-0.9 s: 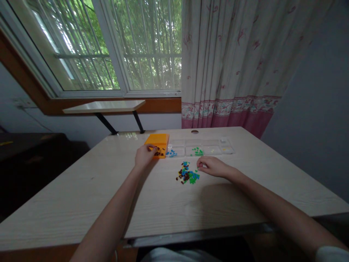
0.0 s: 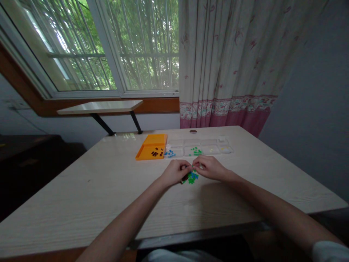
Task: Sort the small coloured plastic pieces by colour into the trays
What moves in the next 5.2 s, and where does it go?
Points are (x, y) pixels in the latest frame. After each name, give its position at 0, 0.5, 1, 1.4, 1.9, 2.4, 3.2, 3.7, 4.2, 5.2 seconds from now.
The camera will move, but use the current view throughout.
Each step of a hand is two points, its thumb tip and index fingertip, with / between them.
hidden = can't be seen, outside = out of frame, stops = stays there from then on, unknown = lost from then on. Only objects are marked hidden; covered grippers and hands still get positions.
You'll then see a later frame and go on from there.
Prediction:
small white plastic piece: hidden hidden (192, 164) (192, 163) (199, 154) (203, 149) (201, 145) hidden hidden hidden
clump of joined plastic bricks: (193, 167) (192, 166) (189, 165) (189, 164) (181, 161) (180, 163) (180, 163) (180, 162) (188, 164) (192, 164)
left hand: (193, 169)/(192, 172) (193, 168)/(193, 168) (192, 167)/(191, 167) (191, 167)/(190, 167) (183, 162)/(183, 163) (179, 165)/(182, 165) (181, 166)/(182, 166) (181, 162)/(182, 164) (188, 163)/(188, 167) (191, 166)/(190, 165)
right hand: (196, 167)/(194, 166) (195, 167)/(192, 165) (194, 166)/(192, 164) (194, 166)/(192, 163) (200, 158)/(197, 156) (205, 153)/(202, 151) (203, 148)/(201, 146) (197, 159)/(193, 159) (191, 166)/(189, 164) (192, 165)/(192, 165)

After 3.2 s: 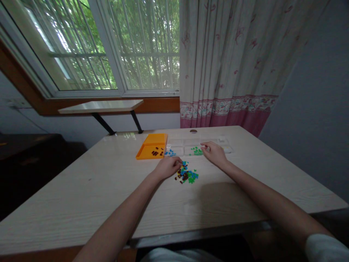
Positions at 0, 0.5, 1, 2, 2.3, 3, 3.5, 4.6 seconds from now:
small brown plastic piece: hidden hidden (189, 162) (191, 162) (187, 157) (174, 144) (163, 145) hidden
clump of joined plastic bricks: (181, 162) (180, 161) (188, 163) (192, 163) (193, 160) (196, 168) (197, 168) (191, 165)
left hand: (181, 165)/(182, 165) (181, 161)/(182, 163) (189, 163)/(188, 167) (191, 166)/(190, 164) (186, 159)/(186, 158) (174, 147)/(173, 144) (163, 146)/(162, 145) (189, 167)/(189, 166)
right hand: (203, 148)/(201, 145) (197, 158)/(194, 158) (191, 165)/(189, 163) (192, 165)/(192, 164) (194, 162)/(192, 162) (198, 170)/(194, 171) (197, 170)/(194, 171) (191, 165)/(191, 167)

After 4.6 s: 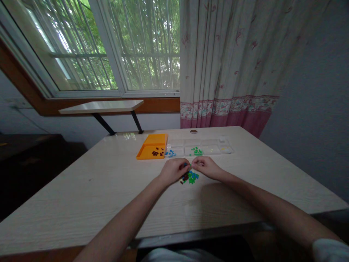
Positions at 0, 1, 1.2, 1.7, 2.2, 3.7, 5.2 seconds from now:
small white plastic piece: hidden (191, 160) (203, 149) (203, 149) (202, 147) hidden hidden
small yellow plastic piece: hidden hidden hidden hidden hidden (189, 165) (203, 150)
clump of joined plastic bricks: (191, 165) (187, 162) (178, 160) (181, 165) (180, 165) (188, 165) (180, 164)
left hand: (189, 167)/(189, 167) (186, 162)/(187, 162) (178, 161)/(179, 161) (180, 167)/(183, 168) (180, 167)/(182, 168) (189, 164)/(188, 165) (182, 164)/(180, 167)
right hand: (191, 165)/(192, 167) (195, 162)/(193, 161) (205, 152)/(203, 150) (205, 152)/(203, 151) (204, 149)/(203, 146) (191, 168)/(190, 167) (206, 152)/(204, 152)

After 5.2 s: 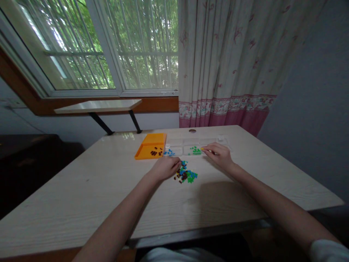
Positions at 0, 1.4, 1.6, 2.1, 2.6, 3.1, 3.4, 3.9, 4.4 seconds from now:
small yellow plastic piece: (201, 149) (220, 143) hidden hidden hidden hidden hidden hidden hidden
small yellow plastic piece: hidden hidden hidden hidden (189, 162) (189, 163) (189, 162) (189, 162) (199, 152)
clump of joined plastic bricks: (178, 163) (176, 169) (176, 169) (177, 166) (187, 163) (187, 163) (187, 163) (187, 162) (178, 159)
left hand: (181, 163)/(179, 167) (175, 175)/(177, 174) (174, 175)/(177, 174) (176, 170)/(177, 170) (190, 162)/(188, 165) (189, 162)/(189, 165) (191, 163)/(189, 165) (190, 162)/(188, 166) (179, 160)/(179, 163)
right hand: (205, 151)/(203, 151) (221, 144)/(220, 144) (206, 154)/(204, 154) (195, 166)/(192, 167) (191, 165)/(190, 163) (192, 164)/(191, 163) (191, 165)/(191, 164) (191, 165)/(191, 164) (201, 154)/(199, 154)

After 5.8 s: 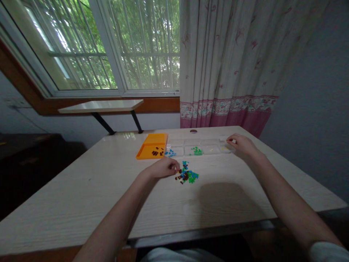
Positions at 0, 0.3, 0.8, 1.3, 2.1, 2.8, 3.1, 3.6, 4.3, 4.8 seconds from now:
small yellow plastic piece: hidden hidden (188, 164) (190, 166) (193, 162) (204, 150) (204, 149) (205, 147) (225, 148) hidden
clump of joined plastic bricks: (177, 167) (175, 169) (186, 164) (188, 166) (185, 164) (180, 168) (180, 168) (179, 169) (180, 161) (190, 163)
left hand: (175, 172)/(179, 173) (175, 172)/(175, 175) (186, 165)/(186, 168) (188, 166)/(188, 167) (185, 164)/(185, 165) (180, 172)/(181, 171) (180, 172)/(180, 171) (177, 171)/(180, 172) (179, 162)/(179, 165) (190, 162)/(190, 166)
right hand: (228, 142)/(227, 142) (229, 142)/(227, 142) (195, 165)/(193, 163) (192, 167)/(192, 167) (196, 163)/(195, 163) (207, 151)/(205, 151) (207, 151)/(205, 151) (209, 150)/(207, 149) (229, 141)/(228, 141) (195, 163)/(193, 163)

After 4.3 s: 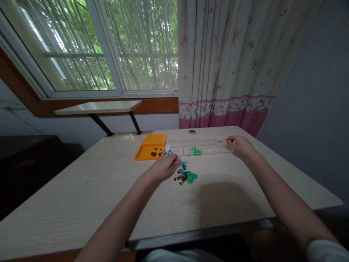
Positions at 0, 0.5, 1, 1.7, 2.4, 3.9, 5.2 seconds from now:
small brown plastic piece: hidden hidden hidden (191, 163) (181, 151) hidden hidden
clump of joined plastic bricks: (178, 162) (189, 164) (190, 166) (192, 164) (198, 167) (191, 163) (192, 163)
left hand: (178, 162)/(177, 166) (188, 163)/(189, 166) (189, 164)/(190, 167) (190, 164)/(190, 164) (179, 153)/(179, 153) (191, 165)/(191, 165) (192, 165)/(191, 165)
right hand: (227, 141)/(226, 141) (194, 163)/(192, 163) (192, 167)/(192, 167) (194, 165)/(193, 165) (199, 168)/(196, 169) (194, 164)/(192, 164) (194, 165)/(192, 164)

